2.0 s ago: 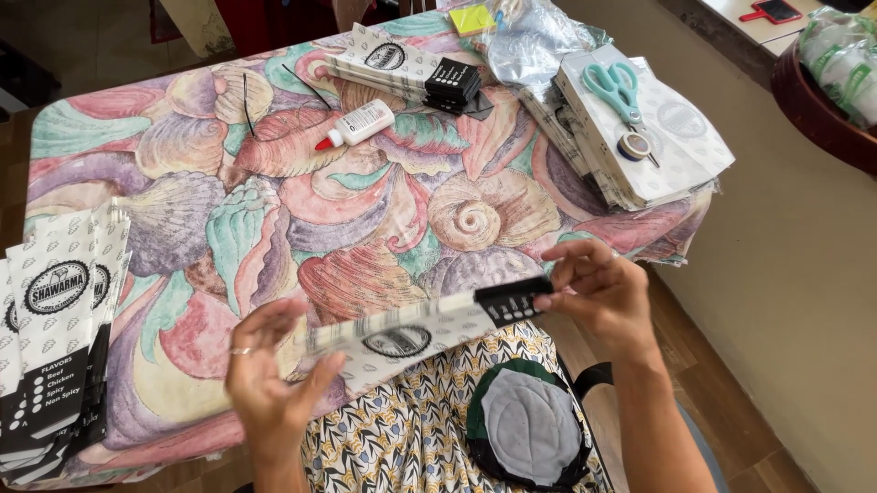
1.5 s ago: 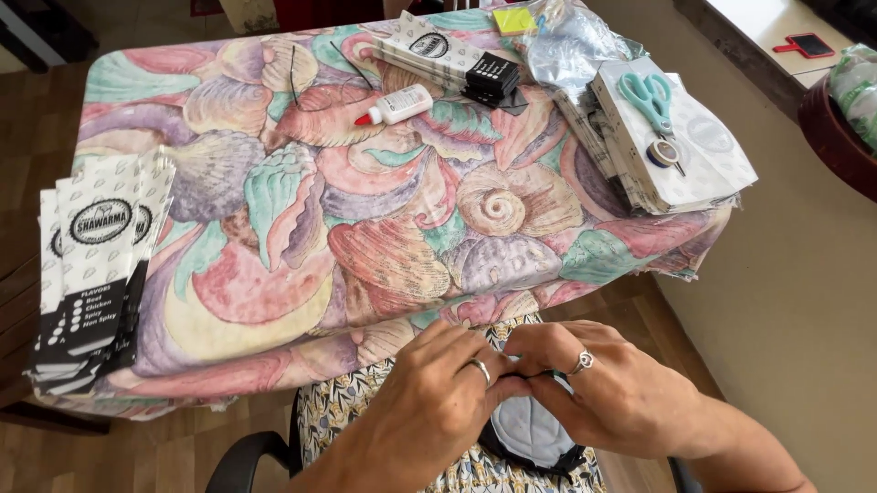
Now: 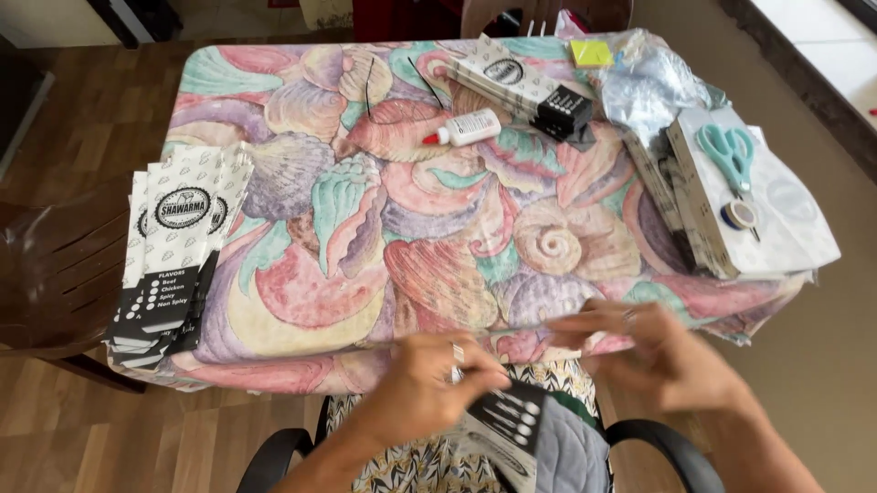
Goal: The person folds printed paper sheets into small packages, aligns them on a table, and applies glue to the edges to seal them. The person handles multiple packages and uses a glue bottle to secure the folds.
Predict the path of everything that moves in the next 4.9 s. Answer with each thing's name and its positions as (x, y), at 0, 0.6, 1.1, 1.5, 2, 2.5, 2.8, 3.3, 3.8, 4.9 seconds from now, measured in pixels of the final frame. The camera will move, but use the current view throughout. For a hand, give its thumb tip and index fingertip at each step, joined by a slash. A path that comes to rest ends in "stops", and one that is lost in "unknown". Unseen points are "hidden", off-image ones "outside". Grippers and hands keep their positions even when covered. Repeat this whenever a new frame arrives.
bundle of folded shawarma wrappers: (496, 435) (522, 244) (526, 175) (443, 191) (452, 209) (530, 28) (520, 80) (562, 75) stops
printed shawarma paper wrapper: (178, 233) (178, 233) (178, 233) (178, 233) (178, 233) (178, 223) (185, 230) (393, 227) (487, 215) (488, 220)
printed shawarma paper wrapper: hidden hidden hidden hidden hidden hidden hidden (352, 223) (386, 248) (386, 248)
left hand: (505, 374)/(497, 373) (516, 284)/(511, 282) (528, 283)/(497, 220) (398, 232)/(390, 205) (411, 248)/(407, 224) (153, 231)/(143, 204) (196, 252)/(177, 219) (402, 247)/(381, 223) (445, 271)/(442, 246) (493, 314)/(495, 309)
right hand: (581, 358)/(557, 347) (542, 281)/(537, 281) (535, 237)/(521, 190) (551, 230)/(551, 231) (530, 237)/(523, 224) (589, 84)/(591, 75) (577, 101)/(588, 81) (412, 297)/(407, 282) (520, 280)/(513, 271) (515, 300)/(520, 300)

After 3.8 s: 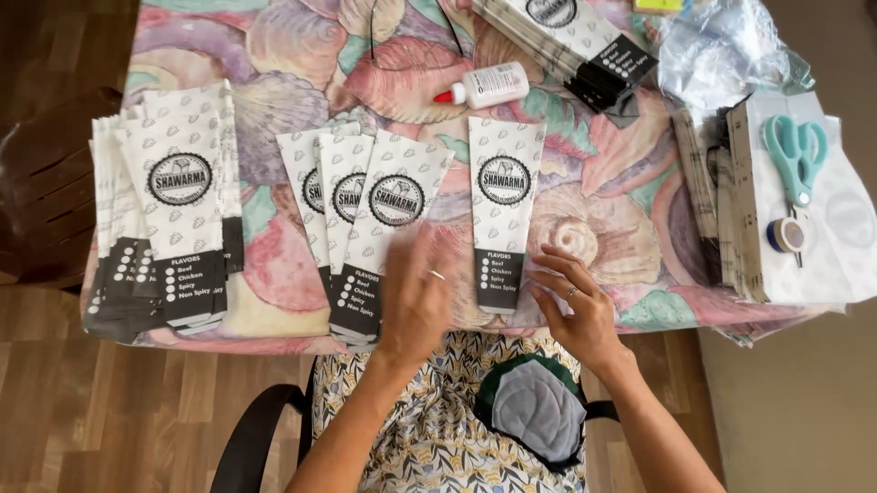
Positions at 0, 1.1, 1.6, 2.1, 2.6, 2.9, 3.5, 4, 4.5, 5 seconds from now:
printed shawarma paper wrapper: (503, 208) (506, 211) (524, 210) (659, 197) (671, 203) stops
printed shawarma paper wrapper: (386, 229) (386, 229) (386, 229) (463, 232) (510, 214) (526, 239) (552, 202) (546, 210) stops
printed shawarma paper wrapper: (344, 219) (344, 219) (344, 219) (399, 203) (443, 180) (462, 181) (428, 186) stops
printed shawarma paper wrapper: hidden hidden hidden (385, 219) (385, 219) (386, 179) (376, 191) stops
left hand: (449, 266)/(449, 239) (496, 312)/(499, 308) (471, 299)/(485, 290) (468, 293)/(504, 247) (466, 254)/(466, 221) (427, 244)/(415, 227) (493, 268)/(490, 259) (542, 326)/(539, 317) (540, 312)/(538, 304) (529, 312)/(534, 299)
right hand: (531, 287)/(524, 278) (522, 307)/(527, 308) (523, 301)/(515, 285) (656, 283)/(647, 263) (532, 322)/(534, 300) (587, 315)/(584, 305) (555, 307)/(564, 283) (563, 314)/(565, 310) (561, 307)/(569, 305) (573, 309)/(569, 303)

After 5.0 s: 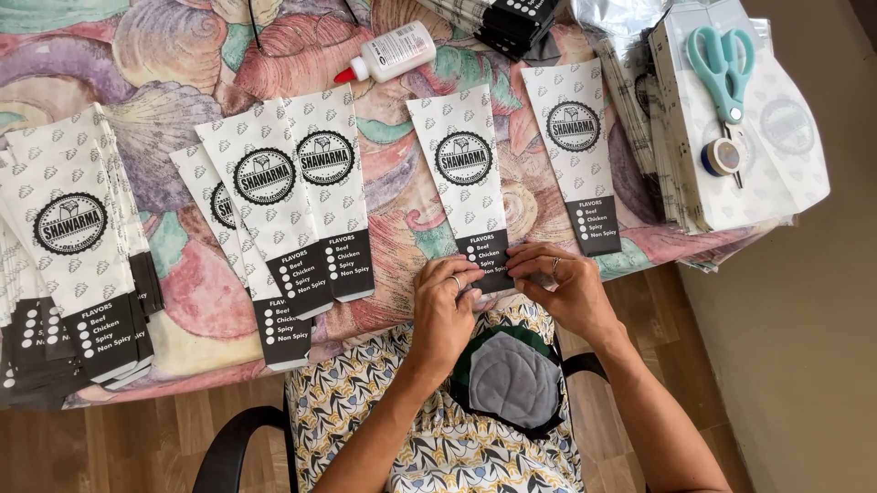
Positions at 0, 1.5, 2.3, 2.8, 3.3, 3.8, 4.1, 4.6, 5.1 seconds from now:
printed shawarma paper wrapper: (470, 186) (539, 169) (539, 169) (539, 169) (539, 169) (544, 168) (553, 170) stops
printed shawarma paper wrapper: (333, 188) (386, 187) (431, 194) (437, 194) (438, 195) (464, 187) (502, 179) stops
printed shawarma paper wrapper: (275, 205) (299, 214) (331, 215) (331, 215) (331, 215) (331, 215) (331, 215) (331, 215) (415, 198)
left hand: (477, 292)/(480, 278) (400, 297)/(406, 242) (462, 311)/(460, 300) (461, 294)/(457, 294) (454, 295)/(456, 289) (472, 290)/(488, 268) (510, 283)/(524, 262) (380, 305)/(395, 260) (429, 299)/(429, 283)
right hand: (515, 282)/(510, 278) (525, 267)/(519, 252) (466, 305)/(468, 293) (471, 289)/(479, 292) (477, 288)/(479, 289) (564, 262)/(559, 250) (560, 268)/(561, 254) (526, 278)/(523, 263) (441, 315)/(440, 304)

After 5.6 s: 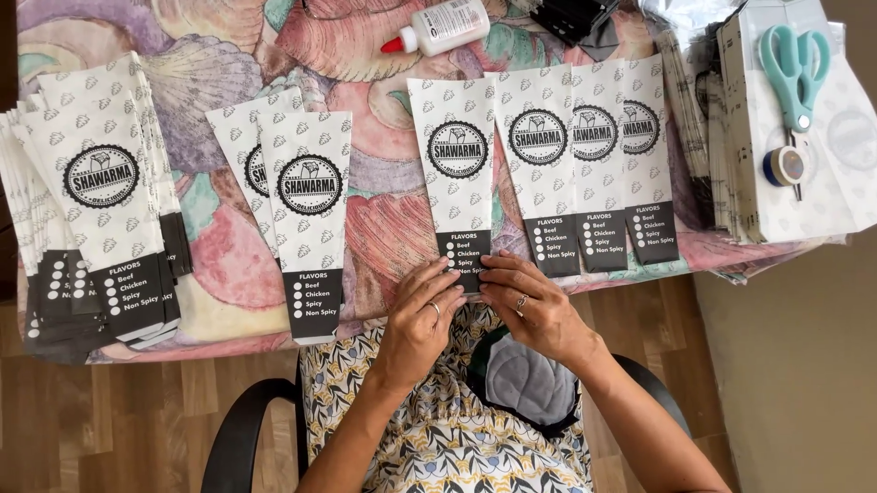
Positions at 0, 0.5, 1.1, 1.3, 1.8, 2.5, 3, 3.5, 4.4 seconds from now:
printed shawarma paper wrapper: (459, 179) (459, 180) (471, 173) (492, 174) stops
printed shawarma paper wrapper: (311, 215) (311, 215) (311, 215) (311, 215) (313, 216) (437, 182) stops
left hand: (463, 301)/(462, 295) (458, 287)/(457, 282) (477, 283)/(486, 268) (500, 283)/(508, 266) (359, 283)/(363, 237) (468, 243)/(468, 211) (461, 303)/(456, 289) (452, 306)/(450, 293) (451, 287)/(450, 283)
right hand: (480, 294)/(479, 293) (481, 288)/(482, 282) (554, 274)/(551, 256) (548, 278)/(551, 258) (512, 281)/(507, 264) (511, 283)/(505, 263) (497, 287)/(489, 273) (464, 299)/(464, 290) (468, 283)/(473, 284)

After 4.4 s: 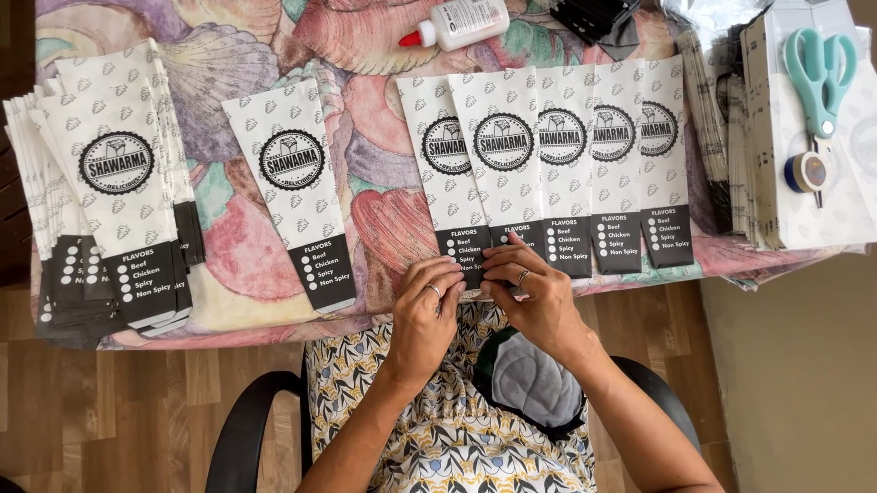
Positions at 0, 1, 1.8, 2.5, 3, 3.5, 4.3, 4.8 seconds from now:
printed shawarma paper wrapper: (300, 190) (386, 172) (386, 183) stops
printed shawarma paper wrapper: (126, 194) (126, 194) (126, 194) (126, 194) (325, 179) (345, 182) (338, 185) (335, 188)
left hand: (463, 282)/(461, 279) (428, 259)/(435, 226) (412, 297)/(411, 290) (298, 269)/(296, 247) (339, 270)/(340, 217) (364, 275)/(366, 253) (357, 292)/(357, 290) (354, 292)/(354, 283)
right hand: (481, 279)/(486, 280) (473, 277)/(468, 267) (429, 296)/(429, 293) (432, 288)/(422, 287) (438, 289)/(414, 285) (431, 291)/(409, 283) (376, 289)/(376, 291) (378, 290)/(378, 290)

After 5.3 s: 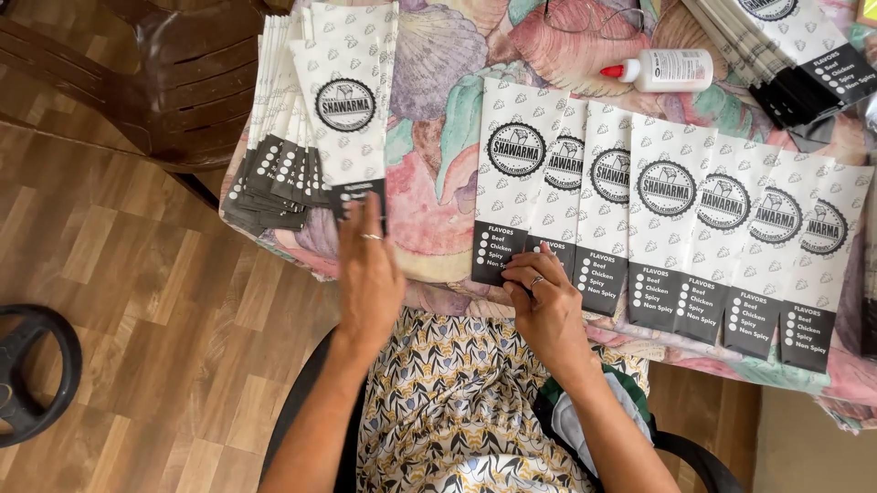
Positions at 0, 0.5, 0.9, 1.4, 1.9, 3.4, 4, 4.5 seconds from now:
printed shawarma paper wrapper: (349, 136) (447, 157) (449, 156) (450, 153) (440, 160) (445, 139) (467, 158) (468, 159)
printed shawarma paper wrapper: hidden (407, 168) (407, 166) (407, 166) (397, 157) (399, 133) stops
left hand: (388, 244)/(375, 194) (442, 246)/(457, 215) (387, 142)/(345, 103) (385, 183)/(390, 153) (412, 217)/(408, 183) (429, 255)/(439, 241) (438, 268)/(440, 259) (441, 254)/(440, 251)
right hand: (508, 281)/(504, 280) (514, 286)/(496, 275) (458, 269)/(453, 246) (455, 263)/(455, 237) (442, 277)/(449, 250) (463, 248)/(459, 236) (450, 272)/(454, 268) (455, 262)/(459, 266)

